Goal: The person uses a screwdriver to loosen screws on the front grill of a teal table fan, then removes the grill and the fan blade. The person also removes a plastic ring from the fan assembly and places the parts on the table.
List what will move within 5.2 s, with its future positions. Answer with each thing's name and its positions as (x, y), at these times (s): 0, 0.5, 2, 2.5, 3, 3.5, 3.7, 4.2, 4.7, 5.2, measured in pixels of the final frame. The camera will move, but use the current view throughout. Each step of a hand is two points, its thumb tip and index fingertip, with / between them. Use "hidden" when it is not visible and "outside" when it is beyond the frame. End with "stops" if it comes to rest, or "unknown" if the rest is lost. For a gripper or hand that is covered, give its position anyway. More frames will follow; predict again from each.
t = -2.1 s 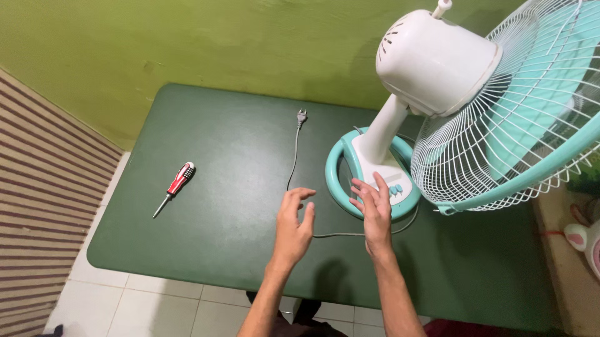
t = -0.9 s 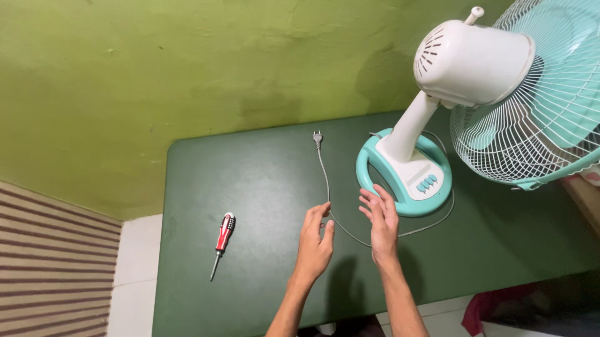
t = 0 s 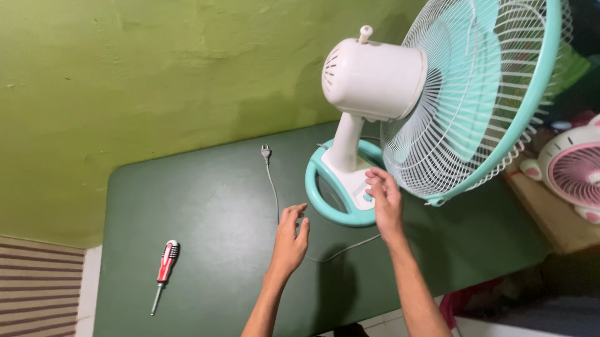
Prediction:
teal and white table fan: (417, 112) (417, 112) (384, 111) (372, 108) (352, 111) (379, 95) (395, 91) (422, 81) (432, 88) (420, 107)
left hand: (306, 219)/(305, 205) (413, 210)/(374, 172) (301, 165)/(288, 149) (324, 195)/(312, 201) (319, 192)/(311, 202) (337, 185)/(316, 186) (346, 181)/(328, 180) (345, 160)/(332, 151) (343, 155)/(333, 143) (341, 151)/(331, 141)
right hand: (375, 180)/(372, 170) (440, 169)/(430, 153) (491, 124)/(475, 93) (495, 126)/(469, 97) (492, 121)/(469, 92) (473, 104)/(467, 98) (497, 103)/(494, 87) (560, 96)/(533, 85) (588, 109)/(565, 86) (545, 124)/(523, 121)

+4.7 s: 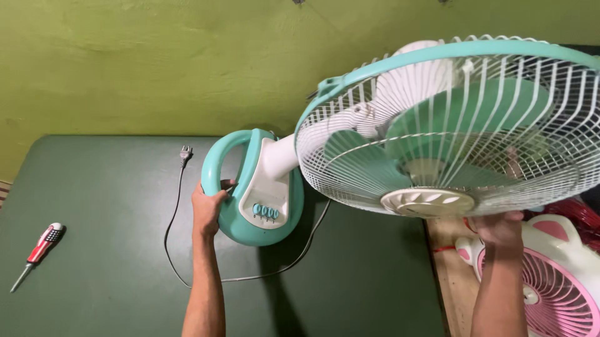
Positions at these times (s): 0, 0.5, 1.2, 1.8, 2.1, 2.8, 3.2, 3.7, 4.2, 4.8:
teal and white table fan: (384, 140) (375, 158) (341, 175) (329, 183) (326, 184) (344, 185) stops
screwdriver with American flag handle: (38, 254) (38, 254) (38, 254) (38, 254) (38, 254) (38, 254) (38, 254) (38, 254) (54, 267) (52, 255)
left hand: (226, 194)/(222, 178) (213, 190)/(207, 177) (203, 190)/(191, 166) (199, 190)/(189, 171) (200, 172)/(181, 163) (197, 205)/(194, 193) (91, 256)/(100, 246) (28, 284)/(31, 272) (48, 293)/(47, 278) (34, 279)/(32, 269)
right hand: (516, 215)/(501, 178) (480, 216)/(463, 205) (426, 245)/(411, 226) (410, 250)/(395, 234) (399, 250)/(396, 241) (273, 239)/(279, 249) (119, 256)/(125, 246) (106, 299)/(120, 255) (113, 308)/(121, 262) (103, 279)/(125, 258)

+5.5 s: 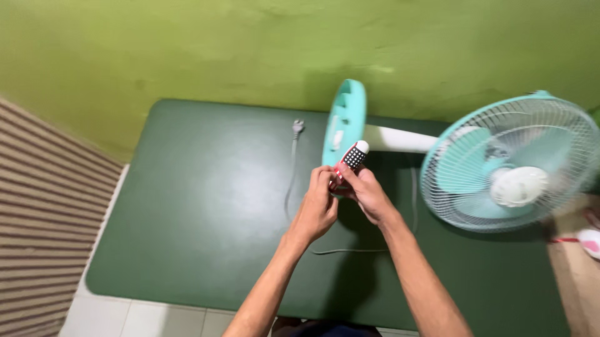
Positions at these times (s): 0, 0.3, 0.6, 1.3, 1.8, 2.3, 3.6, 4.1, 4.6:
teal and white table fan: (455, 157) (455, 157) (455, 157) (418, 161) (410, 176) (403, 192) (395, 200) (388, 202) (388, 204)
screwdriver with American flag handle: (343, 170) (432, 170) (523, 165) outside outside outside outside (587, 125) (587, 131)
left hand: (332, 196)/(336, 177) (418, 191)/(435, 165) (470, 169)/(482, 150) (525, 165)/(504, 105) (522, 171)/(498, 115) (513, 183)/(491, 129) (558, 130)/(544, 124) (548, 130)/(533, 126) (550, 129)/(537, 125)
right hand: (342, 165)/(335, 173) (439, 158)/(425, 165) (539, 152)/(525, 156) outside outside outside outside outside outside

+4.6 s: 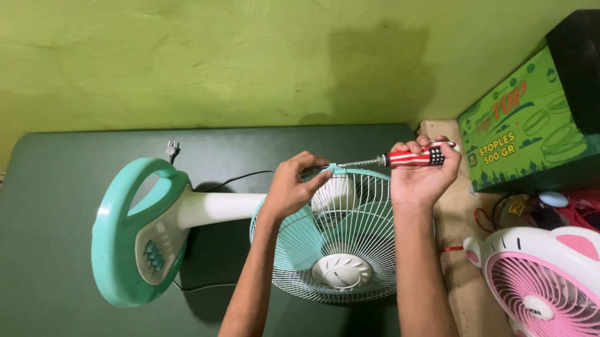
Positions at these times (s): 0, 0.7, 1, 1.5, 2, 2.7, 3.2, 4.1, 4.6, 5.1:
right hand: (448, 143)/(441, 141) (457, 143)/(442, 141) (451, 142)/(451, 141) (450, 138)/(449, 140) (451, 138)/(449, 132) (451, 147)/(452, 131) (451, 140)/(455, 131) (453, 139)/(456, 132) (449, 140)/(459, 134) (461, 139)/(460, 136)

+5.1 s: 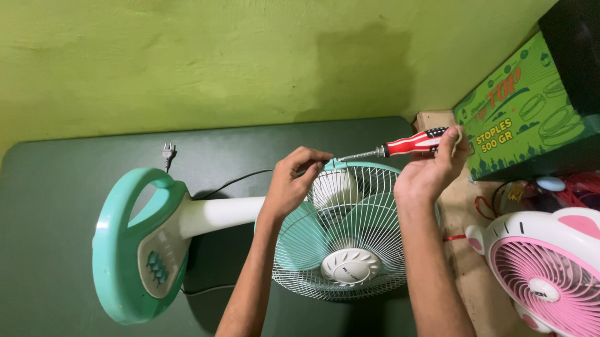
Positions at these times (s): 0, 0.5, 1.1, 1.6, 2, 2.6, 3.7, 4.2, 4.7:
right hand: (457, 130)/(455, 128) (458, 133)/(456, 127) (454, 136)/(452, 132) (451, 131)/(450, 127) (453, 133)/(451, 132) (450, 134)/(457, 126) (452, 131)/(452, 122) (449, 133)/(454, 119) (444, 134)/(448, 121)

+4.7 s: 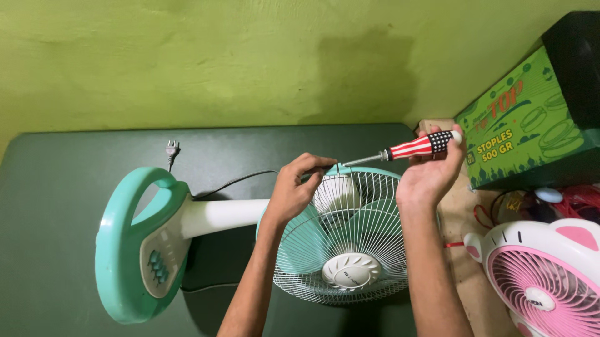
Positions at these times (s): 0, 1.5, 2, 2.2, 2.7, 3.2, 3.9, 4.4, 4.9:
teal and white table fan: (270, 229) (268, 224) (271, 225) (271, 225) (280, 229) (287, 226) (273, 228) stops

